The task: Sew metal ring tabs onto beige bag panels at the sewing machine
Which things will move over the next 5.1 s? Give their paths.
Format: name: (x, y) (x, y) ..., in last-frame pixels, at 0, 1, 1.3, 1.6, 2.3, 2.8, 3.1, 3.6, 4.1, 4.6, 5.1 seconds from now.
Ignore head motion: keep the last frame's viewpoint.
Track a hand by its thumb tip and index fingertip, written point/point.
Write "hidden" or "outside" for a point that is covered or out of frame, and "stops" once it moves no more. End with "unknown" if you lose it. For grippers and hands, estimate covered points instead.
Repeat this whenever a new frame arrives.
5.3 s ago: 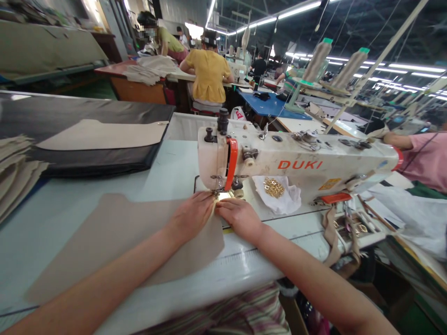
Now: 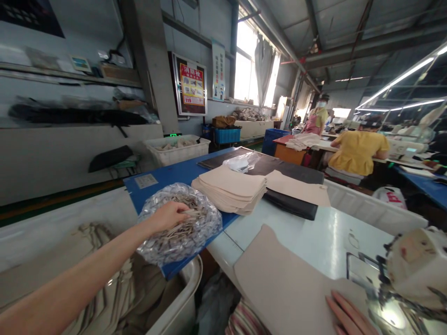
small beige fabric tab: hidden hidden (393, 329) (358, 283) (360, 286) (359, 285) (362, 287) outside outside outside outside

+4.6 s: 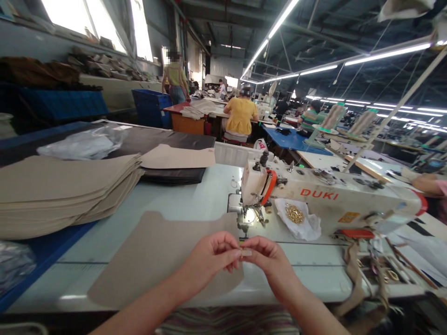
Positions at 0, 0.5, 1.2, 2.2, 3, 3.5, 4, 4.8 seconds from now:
small beige fabric tab: (245, 252) (231, 252) (227, 258) (234, 255) (235, 255) (242, 253) (237, 227) (241, 225)
gold metal ring: (242, 253) (235, 252) (229, 257) (236, 256) (237, 253) (237, 252) (233, 227) hidden
left hand: (243, 253)/(237, 255) (231, 244)/(231, 250) (224, 261)/(225, 262) (234, 256)/(226, 252) (234, 257)/(233, 261) (233, 233)/(236, 231) (232, 235)/(235, 221) (237, 227)/(238, 234)
right hand: (244, 254)/(244, 250) (236, 253)/(238, 253) (233, 267)/(232, 266) (241, 257)/(240, 260) (240, 258)/(235, 262) (246, 255)/(245, 260) (235, 228)/(241, 231) (238, 228)/(240, 232)

